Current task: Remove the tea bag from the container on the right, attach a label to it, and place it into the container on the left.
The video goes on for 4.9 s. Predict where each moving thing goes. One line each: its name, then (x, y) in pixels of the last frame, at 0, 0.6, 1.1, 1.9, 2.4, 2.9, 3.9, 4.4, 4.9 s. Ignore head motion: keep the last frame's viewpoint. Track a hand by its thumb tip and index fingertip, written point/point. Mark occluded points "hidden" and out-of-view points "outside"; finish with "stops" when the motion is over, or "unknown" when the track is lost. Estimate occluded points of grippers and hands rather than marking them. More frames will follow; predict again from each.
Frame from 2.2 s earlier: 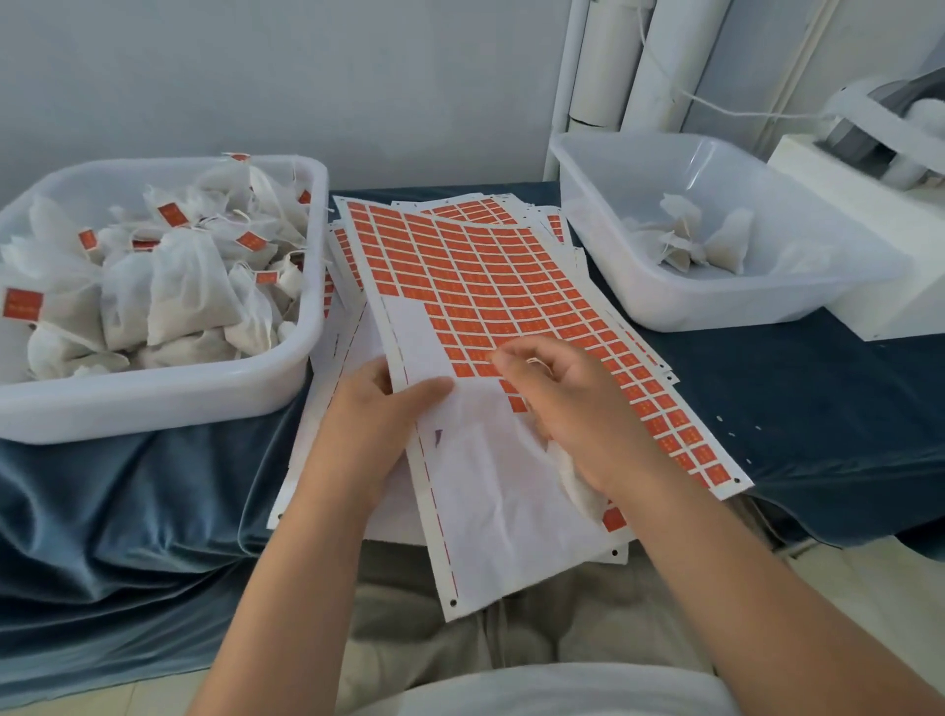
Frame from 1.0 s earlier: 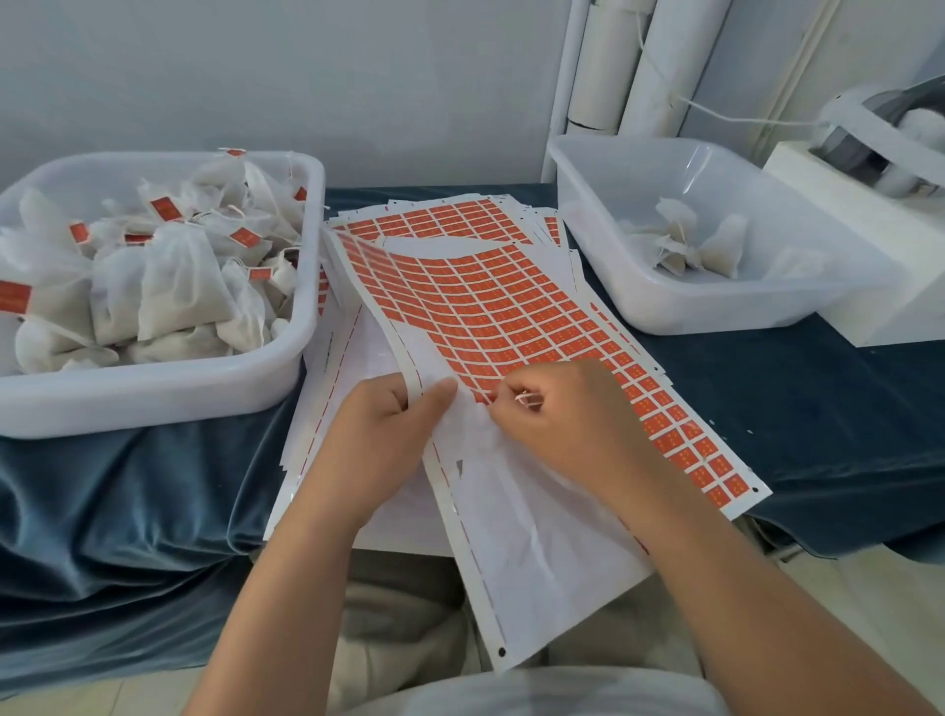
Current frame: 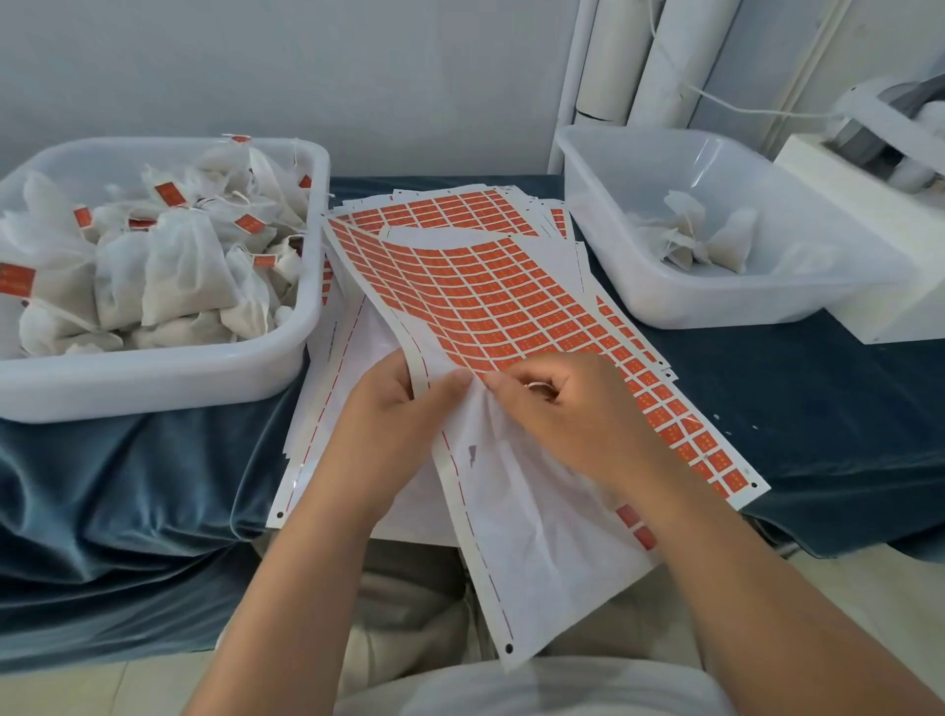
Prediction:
sheet of orange labels: (514, 376) (511, 371) (493, 385) stops
white tea bag: hidden (599, 473) (564, 476) (545, 456) (516, 460) (493, 446) (455, 457) (445, 487) (438, 489)
small orange label: (493, 376) (508, 370) (513, 332) (483, 352) (519, 393) (499, 375) (497, 377) (492, 383) (505, 399)
left hand: (457, 362)/(468, 347) (454, 368)/(456, 338) (490, 348)/(496, 359) (477, 348)/(486, 356) (511, 383)/(539, 391) (500, 367)/(527, 376) (462, 364)/(498, 387) (493, 374)/(511, 380) (500, 377)/(509, 402)
right hand: (485, 376)/(485, 387) (522, 356)/(522, 391) (543, 319)/(538, 359) (523, 356)/(490, 329) (517, 350)/(509, 353) (508, 340)/(499, 337) (524, 323)/(510, 332) (517, 328)/(492, 347) (511, 333)/(494, 347)

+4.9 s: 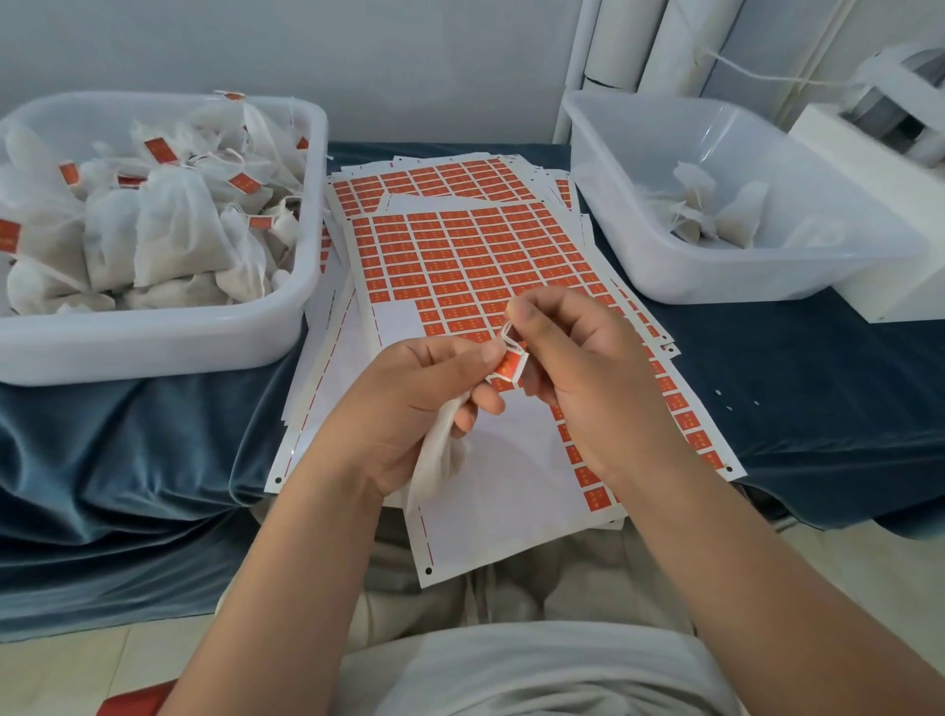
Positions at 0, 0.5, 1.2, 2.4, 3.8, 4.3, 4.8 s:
white tea bag: (439, 455) (448, 439) (445, 431) hidden (156, 131) stops
white tea bag: (694, 185) (694, 185) (694, 185) (694, 185) (691, 183) (681, 174) (504, 354)
small orange label: (508, 365) (494, 348) (492, 345) (246, 179) (213, 147) stops
left hand: (504, 343)/(511, 369) (490, 329)/(502, 337) (481, 331)/(492, 345) (216, 162)/(212, 190) (483, 316)/(497, 338) (486, 317)/(500, 338) (508, 292)/(536, 301)
right hand: (515, 298)/(498, 313) (487, 307)/(488, 332) (497, 332)/(496, 387) (523, 312)/(488, 373) (686, 226)/(686, 228) (701, 143)/(687, 136) (504, 322)/(507, 310)

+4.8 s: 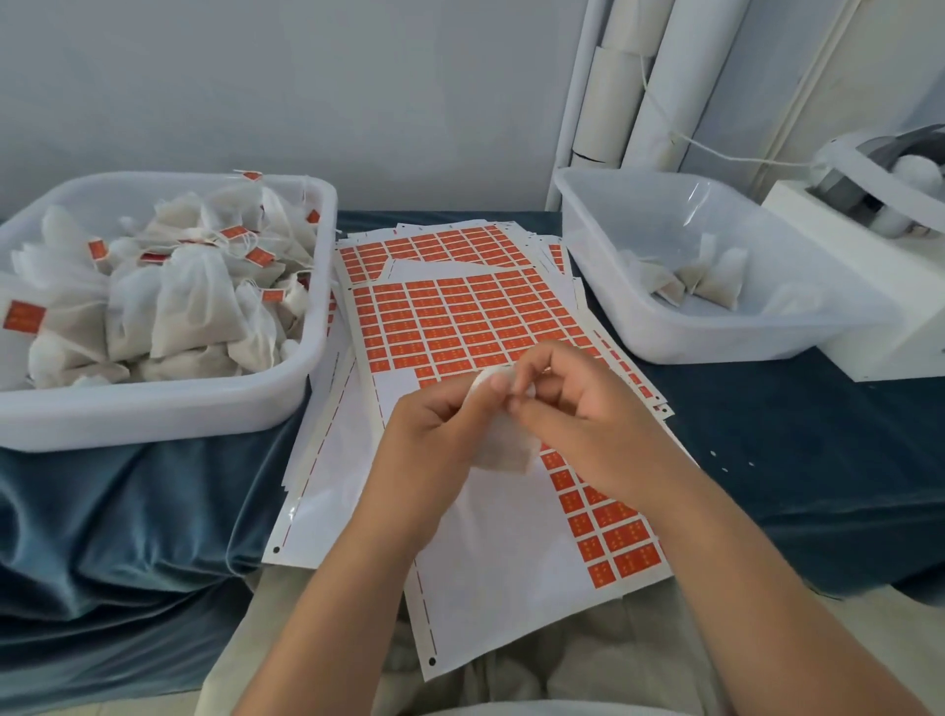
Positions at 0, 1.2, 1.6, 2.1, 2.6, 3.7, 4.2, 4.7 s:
sheet of orange labels: (496, 424) (496, 424) (496, 424) (496, 424) (496, 424) (496, 424) (524, 416) (505, 404)
white tea bag: (502, 425) (508, 414) (493, 420) (478, 425) (474, 443) (587, 435) hidden hidden
left hand: (505, 368)/(532, 374) (525, 446)/(502, 368) (474, 392)/(500, 404) (449, 377)/(471, 363) (495, 406)/(499, 415) (417, 351)/(420, 349) (462, 408)/(472, 402) (447, 428)/(451, 405)
right hand: (501, 392)/(505, 382) (528, 360)/(507, 356) (514, 370)/(506, 391) (504, 380)/(491, 394) (517, 381)/(527, 433) (638, 295)/(626, 332) (572, 343)/(550, 377) (511, 405)/(535, 439)

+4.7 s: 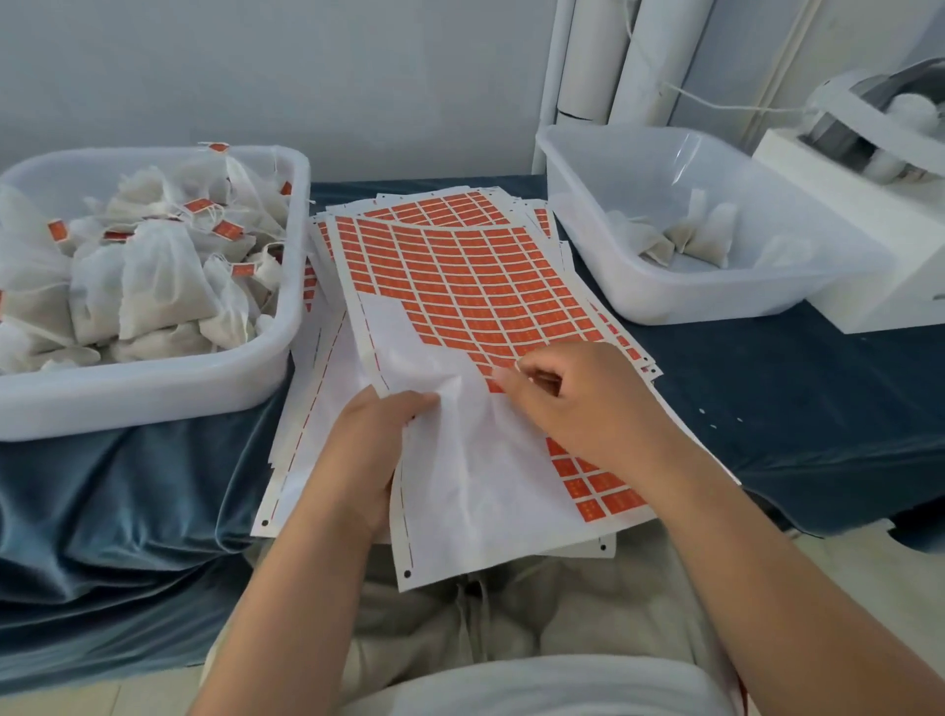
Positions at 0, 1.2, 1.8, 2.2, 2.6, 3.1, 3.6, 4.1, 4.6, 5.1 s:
white tea bag: hidden (530, 441) (518, 445) (497, 505) (494, 520) (445, 494) (426, 506) (419, 511) (418, 499) (436, 482)
small orange label: (502, 382) (491, 341) (436, 340) (501, 412) (516, 431) (502, 401) (477, 388) (492, 405) (495, 403) (472, 376)
left hand: (431, 398)/(435, 374) (466, 343)/(501, 361) (427, 339)/(442, 331) (486, 403)/(520, 403) (495, 419)/(533, 429) (478, 370)/(480, 450) (459, 373)/(478, 415) (489, 382)/(448, 447) (484, 379)/(494, 403) (456, 355)/(477, 373)
right hand: (495, 371)/(521, 404) (516, 324)/(515, 363) (555, 326)/(557, 373) (533, 384)/(559, 436) (518, 373)/(546, 421) (516, 346)/(513, 387) (508, 342)/(514, 384) (509, 343)/(496, 383) (501, 306)/(482, 351) (472, 370)/(471, 399)

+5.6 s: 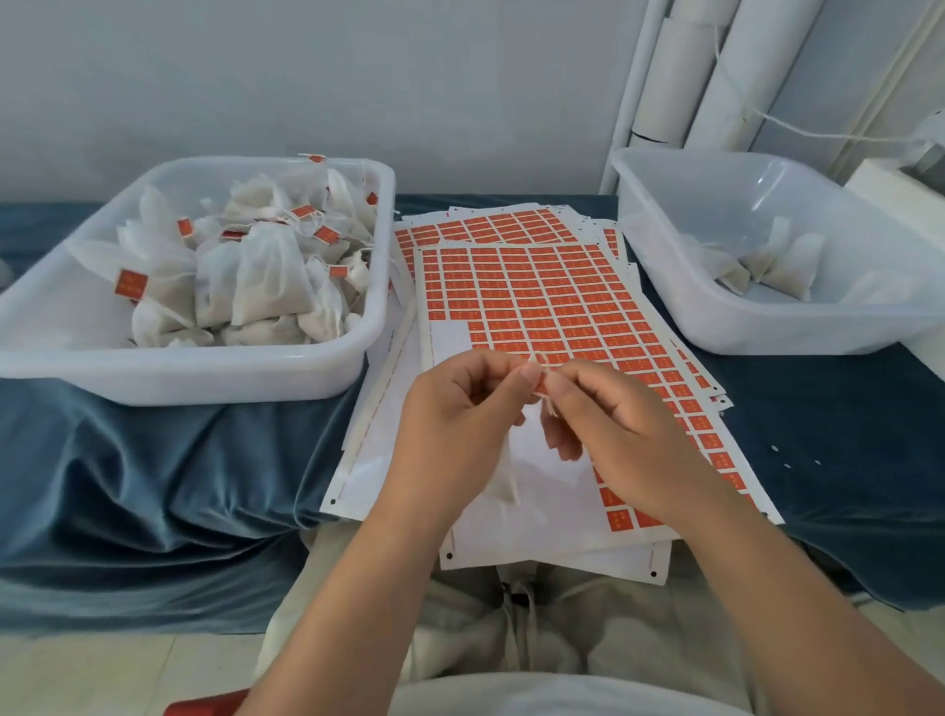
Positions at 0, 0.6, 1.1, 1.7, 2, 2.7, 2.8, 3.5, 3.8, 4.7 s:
white tea bag: (503, 475) (291, 135) (297, 146) (304, 158) stops
white tea bag: (721, 267) (721, 267) (721, 267) (721, 267) (704, 257) (702, 183) (653, 211) (547, 377) (547, 383) (607, 430)
small orange label: (540, 378) (269, 22) (291, 79) (314, 136) stops
left hand: (524, 364)/(541, 377) (231, 27)/(258, 4) (324, 112)/(346, 122) (548, 382)/(548, 401) (538, 376)/(543, 396) (550, 352)/(555, 337) (561, 344)/(558, 308) (511, 338)/(535, 336) (569, 357)/(580, 365) (590, 381)/(602, 391)
right hand: (542, 377)/(539, 418) (527, 406)/(526, 441) (555, 384)/(547, 413) (747, 255)/(734, 261) (710, 283)/(694, 278) (752, 159)/(713, 163) (716, 186)/(675, 192) (560, 355)/(557, 338) (557, 365)/(560, 380) (643, 318)/(661, 357)

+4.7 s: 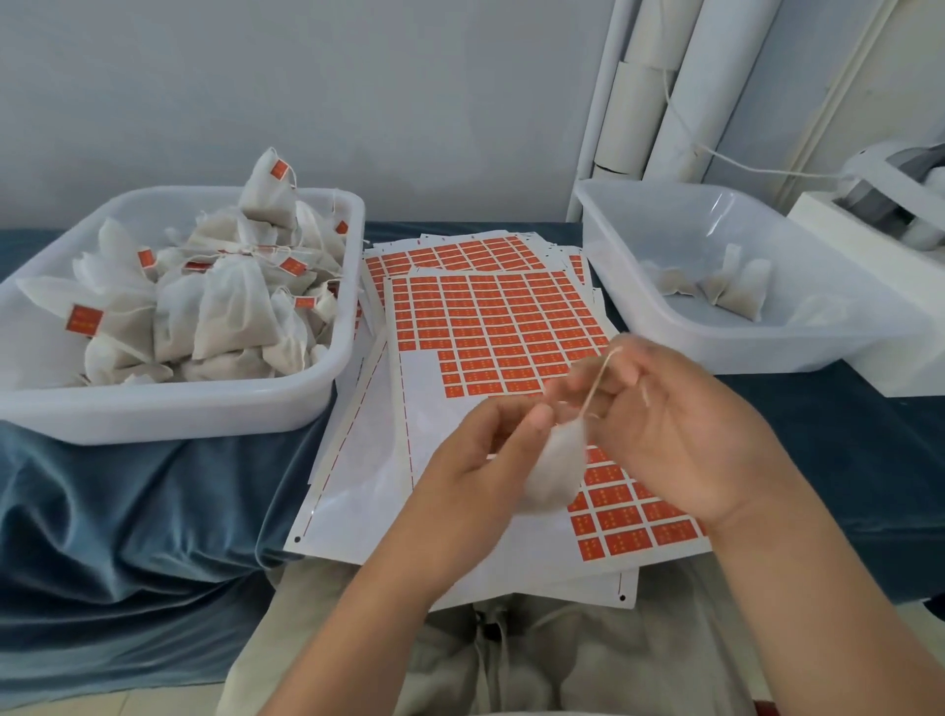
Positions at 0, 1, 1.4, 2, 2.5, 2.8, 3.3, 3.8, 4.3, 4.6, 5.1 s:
sheet of orange labels: (511, 407) (511, 344) (506, 339) (501, 346) (495, 348) (494, 346) (494, 343) stops
white tea bag: (555, 466) (661, 512) (651, 516) (633, 521) (618, 526) (619, 526) (617, 508) (607, 504) (597, 501) (580, 500) (540, 510)
small orange label: hidden hidden hidden hidden hidden hidden (521, 436) (522, 427) (538, 399) (481, 381) (518, 395)
left hand: (547, 412)/(562, 419) (421, 360)/(481, 392) (516, 427)/(531, 437) (496, 426)/(519, 431) (493, 419)/(514, 451) (489, 415)/(518, 428) (487, 441)/(508, 483) (475, 426)/(501, 442) (493, 395)/(529, 434) (465, 384)/(481, 383) (504, 395)/(534, 394)
right hand: (597, 349)/(614, 387) (547, 411)/(555, 445) (519, 424)/(549, 460) (524, 433)/(532, 459) (526, 424)/(531, 461) (534, 428)/(545, 471) (537, 383)/(569, 452) (508, 428)/(518, 452) (550, 399)/(538, 424) (545, 390)/(521, 417) (558, 380)/(543, 382)

